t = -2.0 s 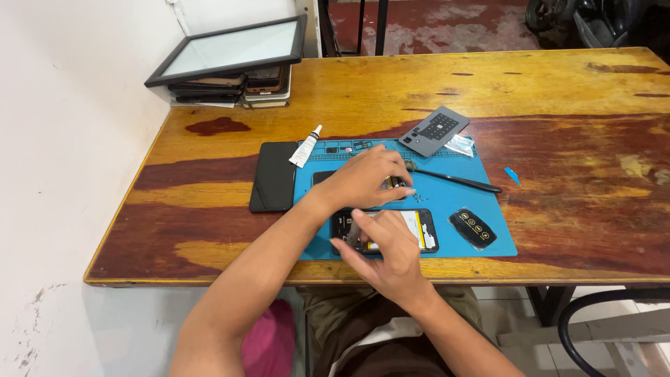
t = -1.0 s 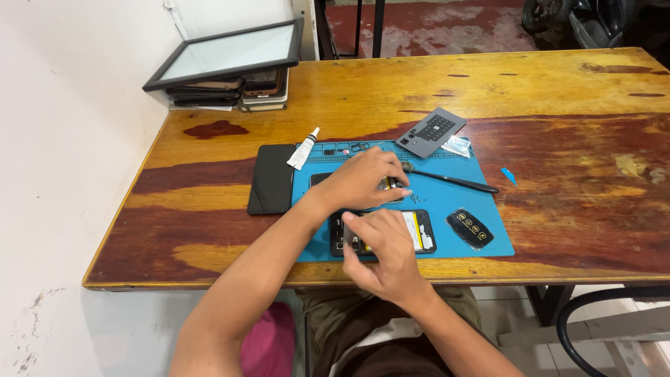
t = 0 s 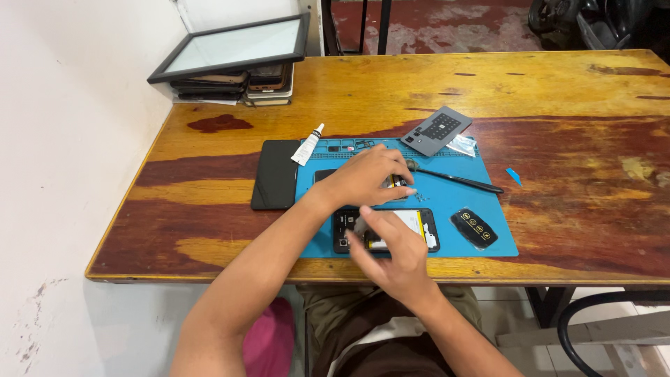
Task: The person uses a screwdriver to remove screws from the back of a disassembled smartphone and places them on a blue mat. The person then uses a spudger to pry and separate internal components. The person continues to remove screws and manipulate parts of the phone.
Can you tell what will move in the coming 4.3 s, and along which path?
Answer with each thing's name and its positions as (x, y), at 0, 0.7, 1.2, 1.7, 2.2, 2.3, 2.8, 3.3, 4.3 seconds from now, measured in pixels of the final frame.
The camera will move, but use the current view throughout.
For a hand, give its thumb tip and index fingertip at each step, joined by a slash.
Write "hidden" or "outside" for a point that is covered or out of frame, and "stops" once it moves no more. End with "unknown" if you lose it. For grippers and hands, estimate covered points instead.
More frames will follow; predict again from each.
silver precision screwdriver: (360, 225) (367, 222) (370, 220) (361, 228) (361, 226) (362, 227) (364, 223) (438, 196) (371, 222)
left hand: (410, 196)/(406, 186) (411, 197)/(407, 187) (410, 197)/(407, 186) (410, 197)/(407, 187) (410, 198)/(406, 186) (411, 198)/(407, 186) (409, 198)/(407, 185) (404, 193)/(409, 184) (418, 202)/(415, 196)
right hand: (353, 236)/(369, 211) (361, 227)/(377, 198) (363, 227)/(380, 197) (349, 239)/(373, 210) (359, 235)/(364, 198) (355, 241)/(368, 206) (358, 236)/(371, 205) (426, 195)/(458, 185) (369, 230)/(386, 206)

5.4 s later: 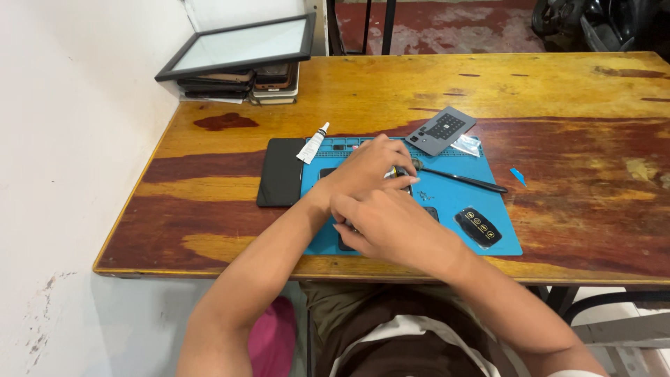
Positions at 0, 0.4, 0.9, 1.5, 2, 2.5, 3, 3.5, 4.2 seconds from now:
silver precision screwdriver: hidden hidden hidden hidden (378, 205) (358, 214) (359, 214) hidden hidden
left hand: (412, 187)/(411, 180) (403, 182)/(411, 178) (410, 187)/(406, 178) (399, 178)/(408, 176) (394, 186)/(402, 170) (394, 178)/(405, 172) stops
right hand: (339, 229)/(345, 215) (350, 226)/(358, 214) (348, 233)/(363, 216) (345, 247)/(372, 213) (373, 219)/(384, 198) (356, 229)/(363, 216) (356, 232)/(364, 219) (344, 231)/(368, 214) (356, 229)/(358, 204)

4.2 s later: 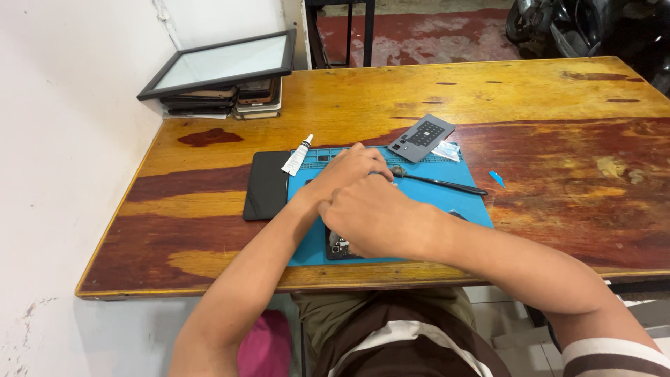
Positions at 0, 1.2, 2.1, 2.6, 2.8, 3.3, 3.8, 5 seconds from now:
silver precision screwdriver: hidden (394, 203) (455, 184) (460, 185) (461, 186) (461, 186) (461, 187) (452, 194)
left hand: (378, 185)/(388, 182) (389, 193)/(390, 183) (405, 202)/(403, 195) (404, 193)/(407, 189) (399, 192)/(397, 190) (404, 187)/(392, 193) (407, 191)/(390, 202) (365, 153)/(360, 154)
right hand: (343, 239)/(343, 213) (393, 214)/(388, 193) (447, 187)/(458, 185) (451, 188)/(463, 185) (451, 190)/(463, 188) (451, 189)/(461, 186) (451, 190)/(460, 187) (451, 204)/(458, 191)

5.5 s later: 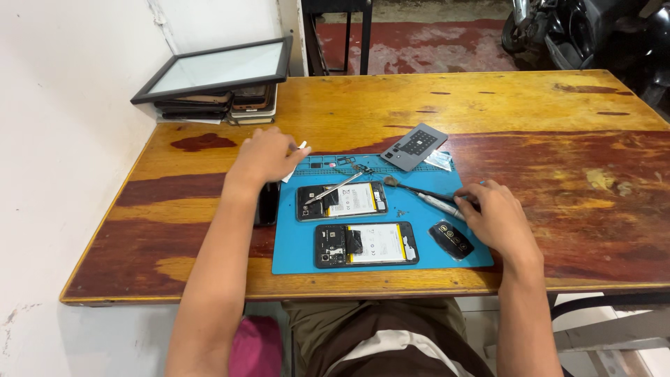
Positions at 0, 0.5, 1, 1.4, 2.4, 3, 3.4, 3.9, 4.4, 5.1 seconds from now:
black long-handled cleaning brush: (431, 194) (431, 194) (430, 199) (429, 200) (467, 215) (460, 249) (460, 274) (437, 264) (444, 287) (426, 260)
left hand: (308, 152)/(293, 153) (319, 165)/(300, 148) (333, 169)/(318, 152) (360, 191)/(353, 171) (366, 197)/(360, 172) (371, 194)/(361, 172) (378, 222)/(362, 170) (372, 235)/(363, 172) stops
right hand: (459, 201)/(460, 194) (451, 202)/(458, 199) (447, 204)/(454, 202) (443, 208)/(451, 205) (441, 228)/(445, 225) (472, 254)/(475, 241) (468, 295)/(455, 264) (439, 283)/(429, 253) (457, 317)/(442, 279) (436, 282)/(423, 251)

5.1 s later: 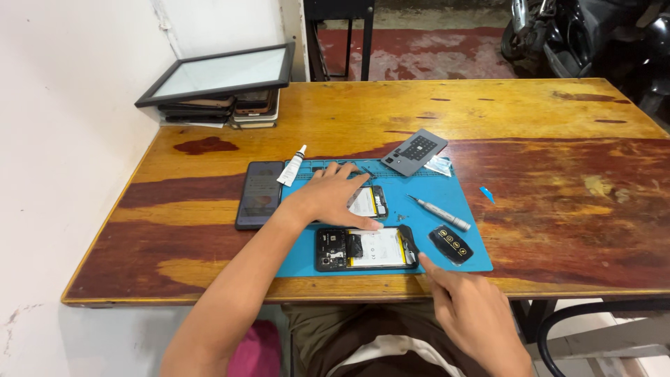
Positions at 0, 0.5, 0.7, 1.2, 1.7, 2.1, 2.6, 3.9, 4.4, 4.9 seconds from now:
black long-handled cleaning brush: (426, 264) (437, 275) (428, 267) (428, 265) (419, 279) (422, 278) (384, 293) (403, 276) (417, 267) (386, 290)
left hand: (372, 236)/(363, 176) (372, 236)/(365, 176) (373, 233)/(365, 175) (373, 235)/(365, 176) (372, 234)/(364, 176) (372, 234)/(364, 176) (371, 234)/(363, 176) (372, 233)/(364, 176) (373, 219)/(365, 176) (373, 219)/(366, 178)
right hand: (436, 286)/(423, 256) (448, 295)/(436, 267) (436, 282)/(424, 254) (434, 279)/(425, 255) (428, 301)/(411, 267) (426, 299)/(413, 268) (397, 319)/(376, 283) (411, 297)/(397, 269) (426, 286)/(411, 261) (400, 311)/(376, 280)

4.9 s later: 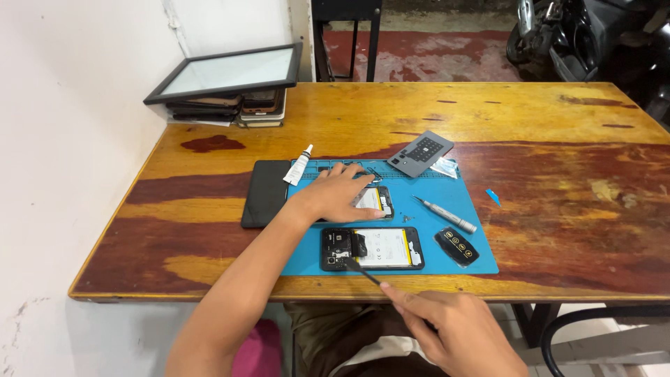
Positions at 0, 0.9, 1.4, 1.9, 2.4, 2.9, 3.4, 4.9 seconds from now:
black long-handled cleaning brush: (392, 291) (367, 267) (380, 266) (384, 265) (360, 284) (363, 288) (371, 282) (439, 237)
left hand: (378, 219)/(371, 179) (378, 216)/(372, 178) (378, 216)/(372, 178) (378, 215)/(371, 177) (377, 215)/(370, 177) (378, 215)/(371, 177) (376, 215)/(370, 177) (396, 220)/(398, 215)
right hand: (405, 312)/(381, 280) (374, 281)/(355, 256) (384, 280)/(365, 255) (393, 282)/(379, 258) (368, 301)/(349, 275) (372, 304)/(352, 279) (379, 300)/(362, 274) (468, 233)/(475, 219)

